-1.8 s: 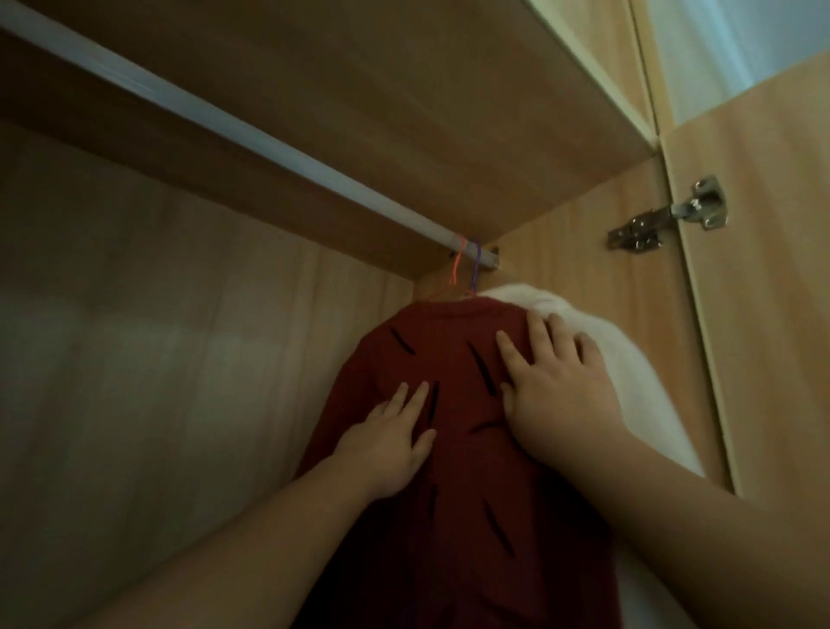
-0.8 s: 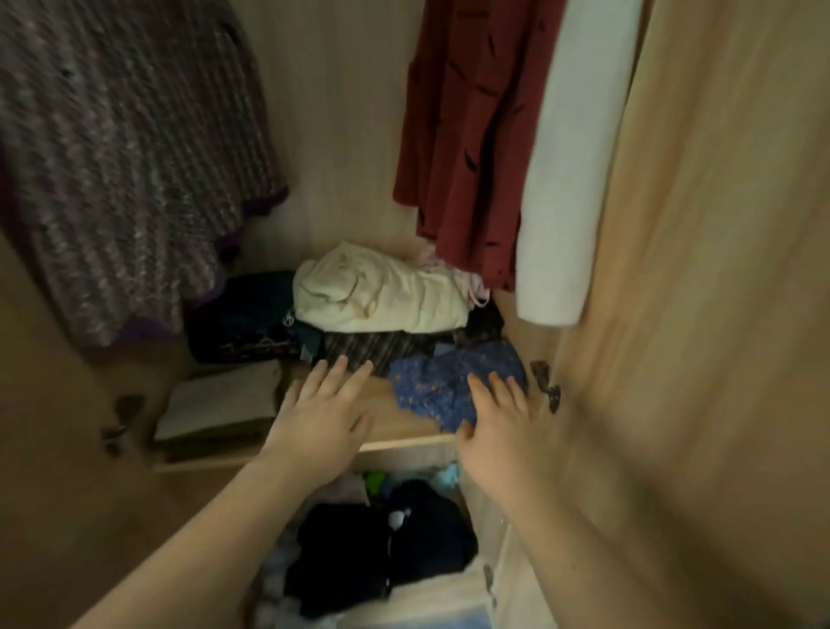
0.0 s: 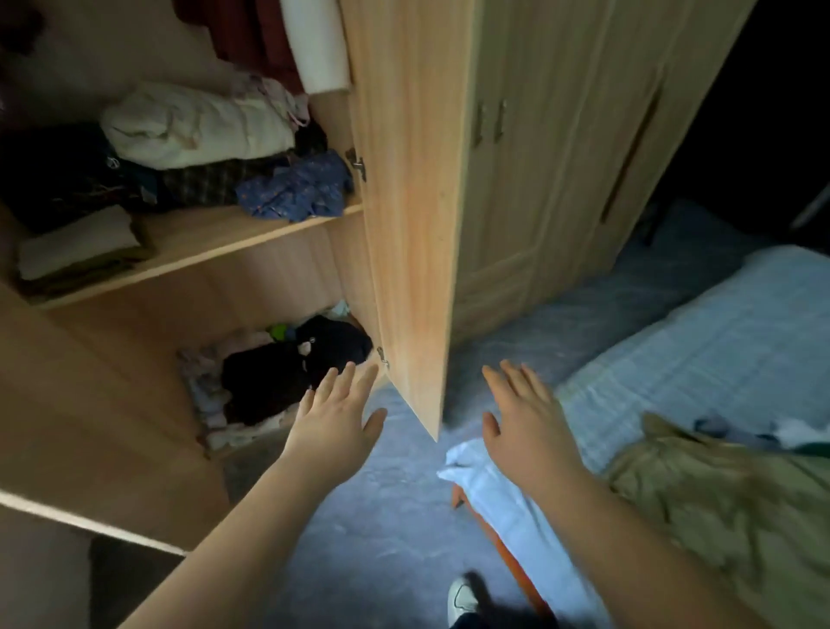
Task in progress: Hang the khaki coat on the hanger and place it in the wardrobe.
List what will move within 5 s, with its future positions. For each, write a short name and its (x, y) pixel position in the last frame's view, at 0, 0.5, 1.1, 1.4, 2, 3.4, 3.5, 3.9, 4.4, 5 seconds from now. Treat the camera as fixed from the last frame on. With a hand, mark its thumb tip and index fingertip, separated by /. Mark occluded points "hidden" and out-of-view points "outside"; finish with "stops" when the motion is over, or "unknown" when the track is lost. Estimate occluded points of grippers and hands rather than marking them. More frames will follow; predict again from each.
khaki coat: (733, 525) (733, 525) (733, 525) (733, 525) outside outside outside outside outside outside
pink hanger: hidden hidden hidden hidden hidden hidden hidden (757, 486) (782, 493) (792, 506)
left hand: (383, 401)/(371, 357) (722, 469)/(719, 415) outside outside (770, 586)/(776, 546) (764, 525)/(770, 520) (757, 505)/(763, 499) (745, 506)/(732, 491) (783, 523)/(770, 513) (773, 525)/(772, 510)
right hand: (489, 423)/(490, 377) outside outside outside (815, 597)/(829, 567) (794, 499)/(780, 478) (779, 502)/(769, 481) (787, 514)/(783, 508) (828, 527)/(821, 523) (813, 541)/(810, 525)

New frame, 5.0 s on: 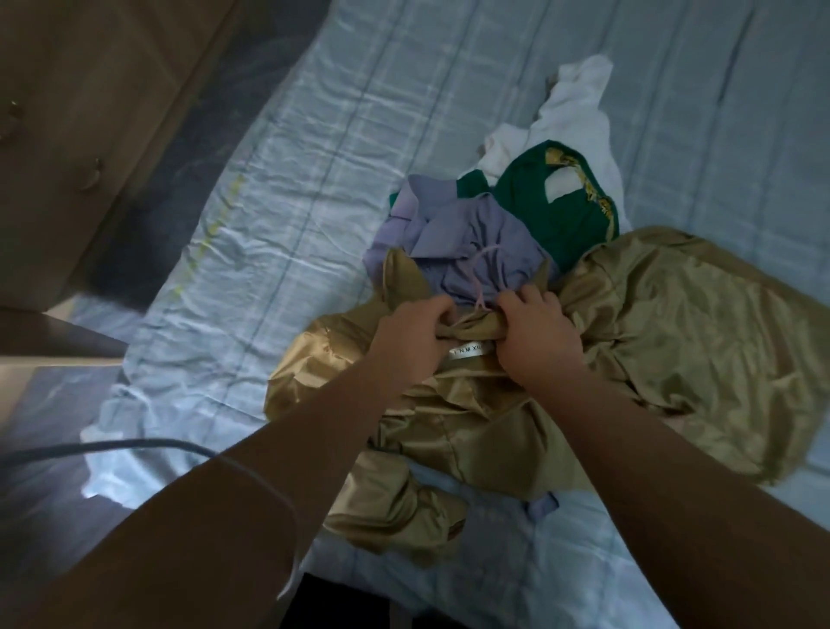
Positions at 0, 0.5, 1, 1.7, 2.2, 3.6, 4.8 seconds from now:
khaki coat: (532, 402) (565, 484) outside hidden hidden hidden hidden
pink hanger: (479, 296) (746, 260) hidden hidden hidden hidden hidden
left hand: (456, 344)/(450, 328) (502, 369)/(510, 357) unknown
right hand: (504, 331)/(502, 307) (606, 379)/(586, 353) unknown

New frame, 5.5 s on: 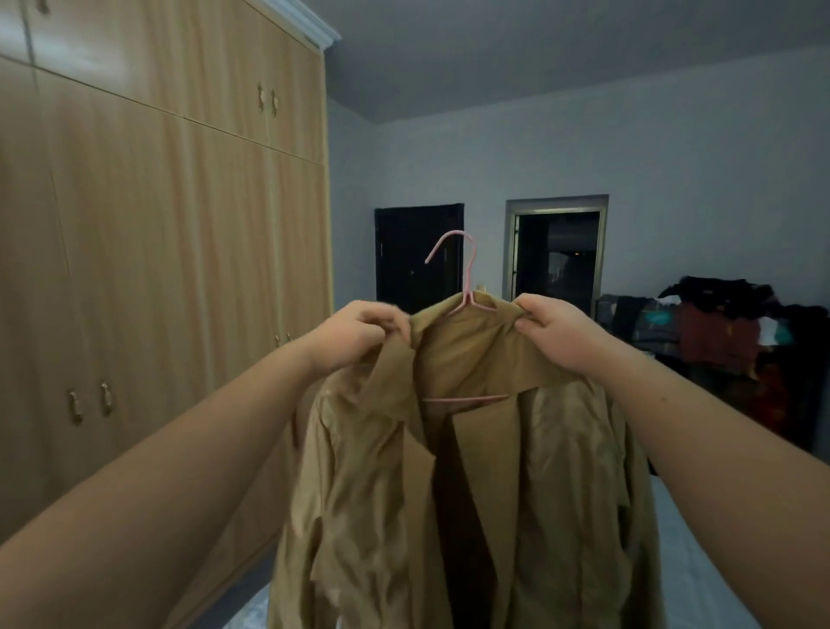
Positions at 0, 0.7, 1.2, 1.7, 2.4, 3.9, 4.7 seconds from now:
khaki coat: (467, 480) (421, 470) (267, 473) outside outside outside outside
pink hanger: (467, 298) (448, 298) (263, 267) outside outside outside outside
left hand: (385, 343)/(410, 342) (392, 287)/(402, 291) (219, 289)/(231, 283) outside outside outside outside
right hand: (513, 318)/(503, 323) (482, 326)/(464, 328) (336, 308)/(323, 308) outside outside outside outside

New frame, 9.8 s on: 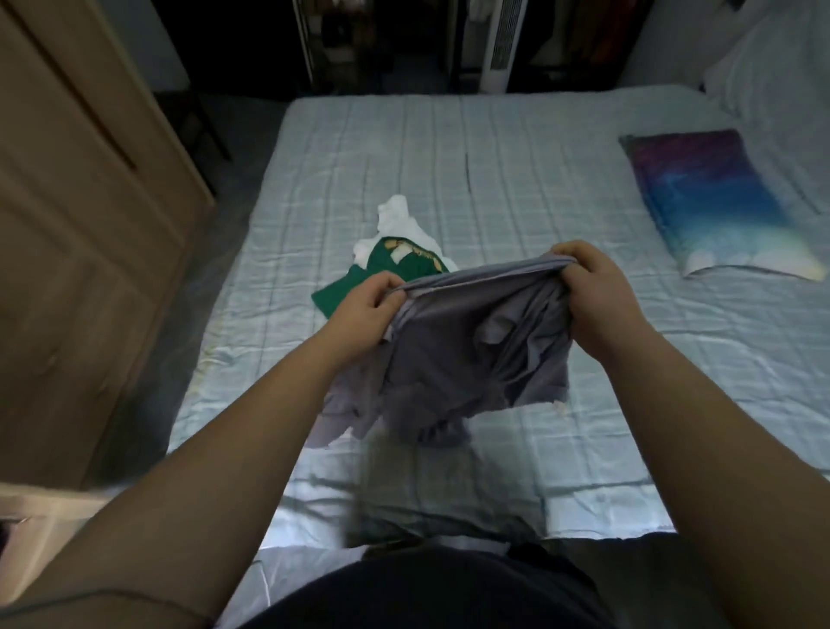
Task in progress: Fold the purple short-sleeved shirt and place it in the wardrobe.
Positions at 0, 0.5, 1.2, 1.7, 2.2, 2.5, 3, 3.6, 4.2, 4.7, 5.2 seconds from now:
purple short-sleeved shirt: (454, 350) (556, 311) (570, 261) (579, 257) (587, 253) (594, 259) (629, 271) (658, 260) (681, 278) (741, 298) outside
left hand: (403, 293)/(405, 299) (524, 279)/(534, 260) (613, 119)/(619, 136) (602, 82)/(592, 122) (576, 243)/(552, 214) (544, 165)/(558, 160) (699, 68)/(697, 101) (724, 103)/(728, 127) (633, 236)/(628, 222) (628, 187)/(615, 200) outside
right hand: (560, 271)/(544, 264) (693, 187)/(669, 191) (664, 195)/(657, 166) unknown

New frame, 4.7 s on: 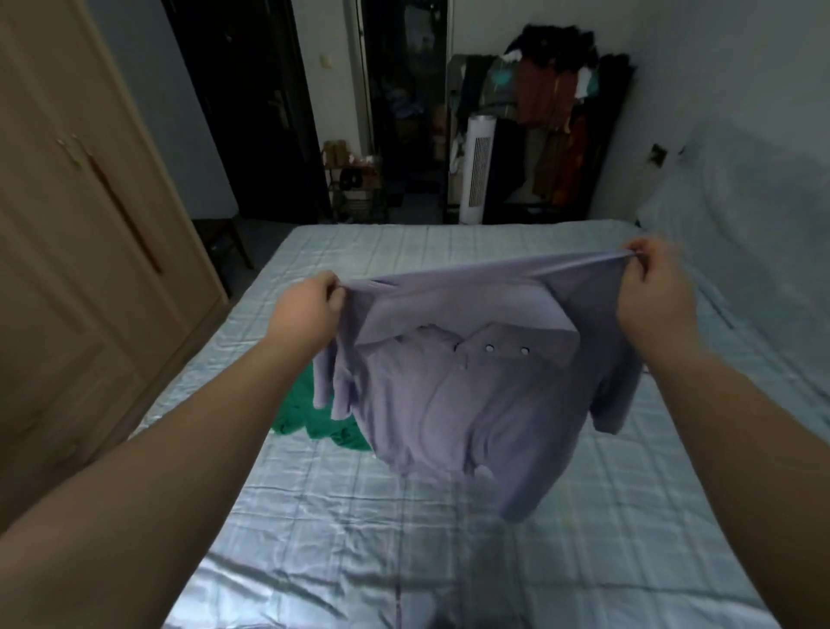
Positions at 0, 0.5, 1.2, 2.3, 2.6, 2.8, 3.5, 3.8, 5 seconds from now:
purple short-sleeved shirt: (473, 376) (488, 454) (532, 438) (506, 427) (506, 436) (502, 434) (501, 438) (504, 441) (518, 444)
left hand: (339, 289)/(335, 297) (311, 260)/(303, 253) (438, 323)/(436, 327) (445, 362)/(441, 349) (462, 414)/(457, 403) (462, 475)/(460, 462) (403, 524)/(430, 498) (395, 532)/(424, 506) (542, 438)/(548, 421)
right hand: (635, 260)/(623, 249) outside (621, 329)/(626, 339) (560, 368)/(565, 360) (549, 439)/(554, 424) (551, 495)/(553, 479) (596, 561)/(576, 518) (629, 564)/(599, 530) (616, 449)/(611, 436)

